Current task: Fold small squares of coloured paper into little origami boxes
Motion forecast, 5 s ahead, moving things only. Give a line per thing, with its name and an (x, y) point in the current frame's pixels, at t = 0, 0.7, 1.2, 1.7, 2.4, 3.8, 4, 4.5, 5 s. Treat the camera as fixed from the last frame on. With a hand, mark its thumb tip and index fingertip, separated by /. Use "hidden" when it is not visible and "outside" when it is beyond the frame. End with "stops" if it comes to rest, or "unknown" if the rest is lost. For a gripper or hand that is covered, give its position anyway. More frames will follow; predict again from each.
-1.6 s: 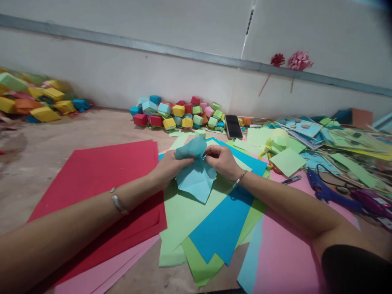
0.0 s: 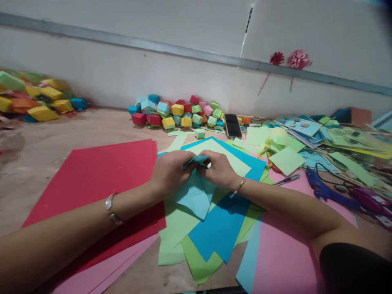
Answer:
light blue folded paper: (197, 184) (200, 185) (196, 176) (200, 178) (201, 183) (199, 167) (199, 166) (200, 168) (203, 171)
left hand: (197, 163)/(194, 168) (198, 168)/(198, 169) (195, 155)/(190, 149) (195, 159)/(195, 158) (195, 158)/(194, 164) (201, 161)/(193, 154) (199, 159)/(193, 154) (197, 165)/(194, 157) (205, 161)/(199, 162)
right hand: (201, 169)/(198, 166) (202, 168)/(204, 169) (202, 167)/(201, 168) (203, 166)/(207, 169) (201, 169)/(205, 169) (204, 155)/(206, 157) (204, 156)/(207, 158) (205, 158)/(205, 157) (203, 160)/(205, 161)

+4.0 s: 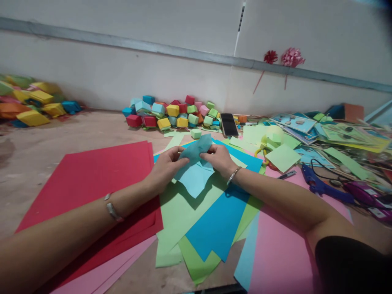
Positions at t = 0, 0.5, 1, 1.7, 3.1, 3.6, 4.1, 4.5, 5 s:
light blue folded paper: (195, 167) (196, 168) (200, 171) (196, 172) (189, 181) (194, 178) (204, 172) (202, 177) (199, 182)
left hand: (195, 159)/(189, 154) (193, 165)/(190, 157) (200, 161)/(195, 162) (197, 160)/(193, 160) (190, 167)/(190, 163) (196, 159)/(194, 159) (197, 163)/(197, 161) (196, 159)/(191, 162) (189, 160)/(190, 162)
right hand: (201, 156)/(203, 157) (201, 158)/(202, 157) (200, 160)/(202, 161) (201, 160)/(204, 161) (190, 166)/(199, 166) (200, 163)/(201, 164) (198, 161)/(198, 158) (198, 164)/(197, 162) (192, 165)/(196, 164)

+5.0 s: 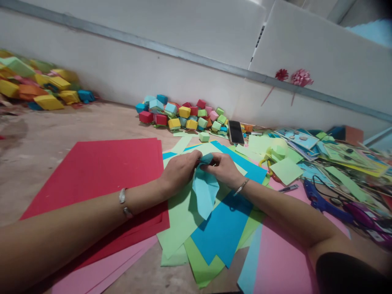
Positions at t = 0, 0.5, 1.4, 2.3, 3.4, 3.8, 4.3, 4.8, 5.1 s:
light blue folded paper: (205, 185) (205, 184) (204, 172) (208, 180) (211, 176) (212, 175) (211, 175) (210, 176) (214, 179)
left hand: (198, 162)/(198, 164) (197, 158)/(197, 151) (192, 158)/(193, 157) (194, 161)/(195, 156) (202, 169)/(202, 161) (201, 169)/(202, 162) (202, 165)/(200, 159) (201, 163)/(201, 161) (206, 165)/(204, 164)
right hand: (200, 167)/(204, 167) (203, 164)/(202, 167) (200, 176)/(198, 151) (203, 173)/(192, 161) (205, 162)/(206, 165) (206, 163)/(207, 165) (207, 160)/(207, 161) (209, 159)/(204, 134) (209, 160)/(202, 142)

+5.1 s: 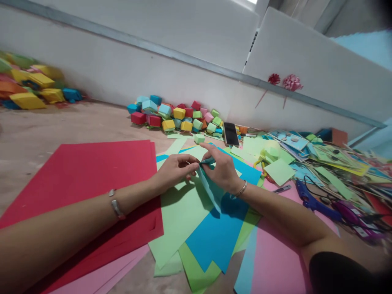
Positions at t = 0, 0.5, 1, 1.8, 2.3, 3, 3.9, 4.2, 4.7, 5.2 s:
light blue folded paper: (210, 181) (207, 175) (204, 180) (193, 192) (187, 182) (191, 186) (202, 189) (210, 178) (209, 174) (195, 190)
left hand: (202, 167)/(199, 167) (204, 161)/(197, 164) (203, 162)/(196, 163) (197, 173)/(197, 171) (195, 165)/(193, 164) (193, 168)/(192, 168) (199, 159)/(197, 161) (193, 162)/(195, 160) (200, 160)/(196, 163) (196, 170)/(194, 170)
right hand: (205, 162)/(197, 144) (208, 166)/(199, 134) (210, 167)/(203, 160) (200, 174)/(204, 174) (206, 157)/(202, 158) (197, 165)/(198, 167) (204, 168)/(202, 169) (203, 160)/(206, 160) (204, 159)/(208, 157) (204, 171)/(204, 169)

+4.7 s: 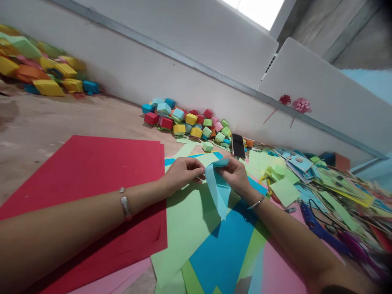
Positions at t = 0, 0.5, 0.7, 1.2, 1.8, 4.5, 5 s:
light blue folded paper: (217, 186) (201, 201) (200, 205) (201, 205) (203, 209) (192, 204) (212, 156)
left hand: (211, 171)/(205, 173) (205, 180)/(203, 179) (204, 182)/(202, 181) (206, 180)/(203, 182) (206, 181)/(204, 178) (217, 168)/(215, 191) (196, 152)/(204, 163)
right hand: (214, 170)/(218, 167) (212, 182)/(213, 179) (213, 184)/(212, 181) (214, 183)/(213, 184) (206, 179)/(209, 185) (208, 182)/(213, 187) (213, 164)/(214, 171)

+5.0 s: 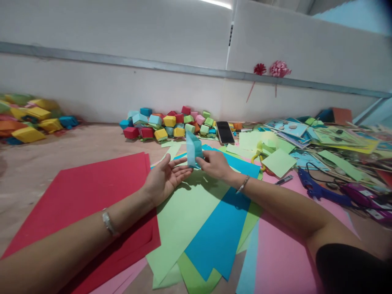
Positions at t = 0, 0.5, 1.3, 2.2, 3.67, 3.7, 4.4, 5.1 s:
light blue folded paper: (194, 150) (191, 154) (180, 162) (176, 165) (182, 168) (183, 167) (186, 168) (186, 174)
left hand: (174, 152)/(186, 159) (194, 170)/(185, 155) (182, 168)/(181, 167) (181, 165)/(177, 163) (181, 173)/(183, 172) (182, 173)/(184, 172) (187, 172)/(189, 167) (187, 170)/(187, 169)
right hand: (197, 158)/(201, 164) (196, 168)/(199, 174) (194, 170)/(190, 171) (187, 174)/(191, 175) (186, 172)/(187, 176) (187, 170)/(188, 175) (194, 174)/(191, 174) (192, 174)/(195, 174)

